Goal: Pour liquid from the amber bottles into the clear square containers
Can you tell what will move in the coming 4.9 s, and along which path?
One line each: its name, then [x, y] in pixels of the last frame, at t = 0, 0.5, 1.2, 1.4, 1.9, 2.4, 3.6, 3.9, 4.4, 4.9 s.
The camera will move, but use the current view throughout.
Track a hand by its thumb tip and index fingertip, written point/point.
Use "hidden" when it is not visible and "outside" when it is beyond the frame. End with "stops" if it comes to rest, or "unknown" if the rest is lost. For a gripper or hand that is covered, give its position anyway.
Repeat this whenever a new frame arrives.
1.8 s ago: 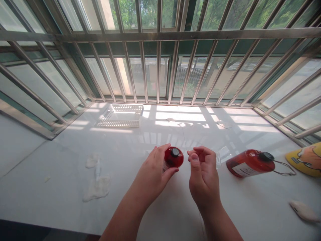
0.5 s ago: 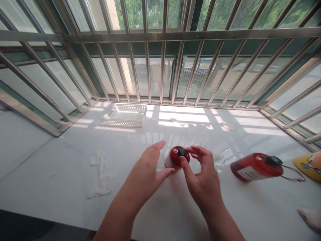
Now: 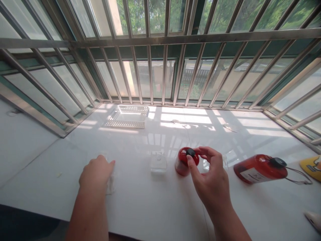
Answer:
white spray pump with tube: [124, 154] [142, 142] [159, 153] [158, 157] [158, 163] [161, 165] [156, 161] stops
left hand: [112, 161]/[105, 163] [144, 143]/[140, 139] [159, 155]/[158, 145] [163, 168]/[159, 147] [161, 177]/[165, 157] [163, 179]/[165, 158] [159, 174]/[157, 158] [159, 174]/[160, 155] [159, 174]/[157, 156] [159, 173]/[157, 158]
right hand: [190, 157]/[200, 148] [190, 155]/[199, 149] [190, 157]/[196, 148] [194, 162]/[197, 159] [163, 176]/[159, 172] [165, 174]/[168, 171] [161, 179]/[166, 186] [157, 183]/[163, 186] [155, 185]/[161, 187] [157, 186]/[164, 192]

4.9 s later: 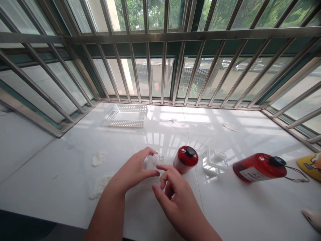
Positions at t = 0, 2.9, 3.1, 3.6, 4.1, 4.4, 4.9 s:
dark amber bottle with black cap: [186, 159] [186, 159] [186, 159] [185, 158] [206, 183] [221, 190] [221, 190]
clear square container: [154, 163] [158, 148] [158, 148] [158, 147] [167, 164] [172, 177] [173, 179]
white spray pump with tube: [155, 161] [158, 144] [158, 144] [158, 143] [167, 160] [172, 173] [174, 174]
left hand: [159, 173]/[157, 158] [160, 152]/[152, 146] [160, 152]/[154, 145] [162, 155]/[155, 143] [169, 173]/[164, 158] [173, 197]/[170, 166] [156, 151]/[164, 152]
right hand: [157, 187]/[164, 193] [192, 195]/[189, 185] [186, 169]/[184, 152] [181, 167]/[177, 151] [203, 187]/[195, 176] [219, 175]/[218, 160] [230, 148]/[219, 147]

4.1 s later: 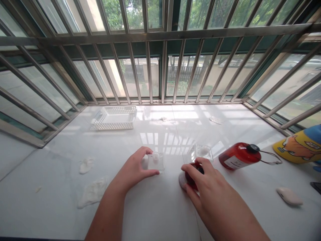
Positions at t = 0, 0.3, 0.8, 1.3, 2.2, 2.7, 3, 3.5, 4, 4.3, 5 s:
dark amber bottle with black cap: [191, 177] [201, 182] [201, 182] [201, 182] [201, 182] [201, 182] [201, 182] [201, 182] [201, 182] [201, 182] [223, 154]
lighter amber bottle with black cap: [239, 156] [239, 156] [239, 156] [239, 156] [188, 146] [180, 146] [174, 154] [174, 155] [169, 148] [169, 145] [169, 145]
clear square container: [156, 163] [161, 175] [161, 177] [161, 177] [161, 177] [161, 177] [161, 177] [161, 177] [161, 177] [161, 177] [188, 161]
clear square container: [202, 153] [202, 153] [198, 154] [167, 151] [167, 151] [167, 151] [157, 149] [157, 148] [153, 145] stops
white spray pump with tube: [156, 159] [160, 171] [162, 172] [162, 172] [162, 172] [162, 172] [162, 172] [162, 172] [162, 172] [162, 172] [188, 158]
white spray pump with tube: [203, 151] [201, 150] [199, 150] [167, 147] [167, 147] [167, 147] [157, 145] [158, 144] [154, 141] stops
left hand: [158, 172]/[153, 157] [162, 194]/[159, 165] [143, 152]/[153, 151] [145, 151]/[155, 151] [152, 158]/[164, 158] [154, 159]/[165, 158] [154, 157]/[162, 158] [155, 158]/[164, 158] [155, 155]/[160, 156] [152, 159]/[150, 157] [194, 170]/[182, 149]
right hand: [189, 181]/[182, 172] [201, 167]/[201, 154] [211, 141]/[204, 141] [248, 139]/[241, 137] [199, 143]/[194, 137] [192, 144]/[186, 143] [190, 144]/[180, 148] [200, 143]/[187, 152] [199, 143]/[183, 148] [213, 145]/[191, 145] [217, 145]/[223, 139]

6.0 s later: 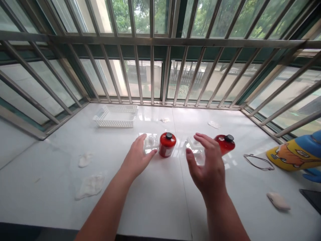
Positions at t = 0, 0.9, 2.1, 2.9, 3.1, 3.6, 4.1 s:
lighter amber bottle with black cap: [167, 145] [167, 157] [165, 161] stops
clear square container: [151, 144] [149, 158] stops
white spray pump with tube: [151, 140] [149, 153] stops
left hand: [154, 150]/[148, 137] [151, 156]/[151, 153] [153, 156]/[152, 150] stops
right hand: [190, 151]/[197, 136] [164, 156]/[168, 148] [168, 154]/[164, 154] [160, 160]/[170, 152] [160, 160]/[168, 151] stops

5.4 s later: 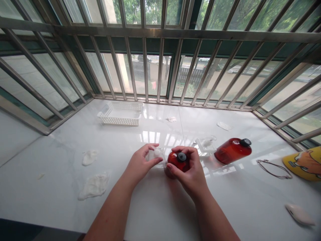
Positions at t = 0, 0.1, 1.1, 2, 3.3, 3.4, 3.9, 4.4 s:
white spray pump with tube: [157, 153] [157, 153] [157, 152] [150, 148] [153, 145] [156, 149] [122, 143] [111, 149]
left hand: [162, 158]/[154, 153] [162, 158]/[152, 150] [162, 157]/[160, 151] [156, 152]/[155, 147] [158, 150]/[158, 144] [161, 152]/[160, 146] [120, 147]/[124, 142] [108, 154]/[109, 146]

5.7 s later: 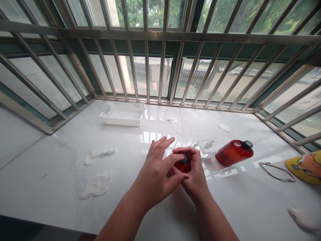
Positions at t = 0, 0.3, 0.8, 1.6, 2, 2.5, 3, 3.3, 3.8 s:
left hand: [185, 174]/[181, 161] [187, 179]/[183, 158] [189, 180]/[178, 168] [192, 185]/[184, 167] [188, 180]/[179, 162] [187, 178]/[185, 157] [186, 175]/[191, 157] [182, 171]/[179, 148] [185, 172]/[181, 148]

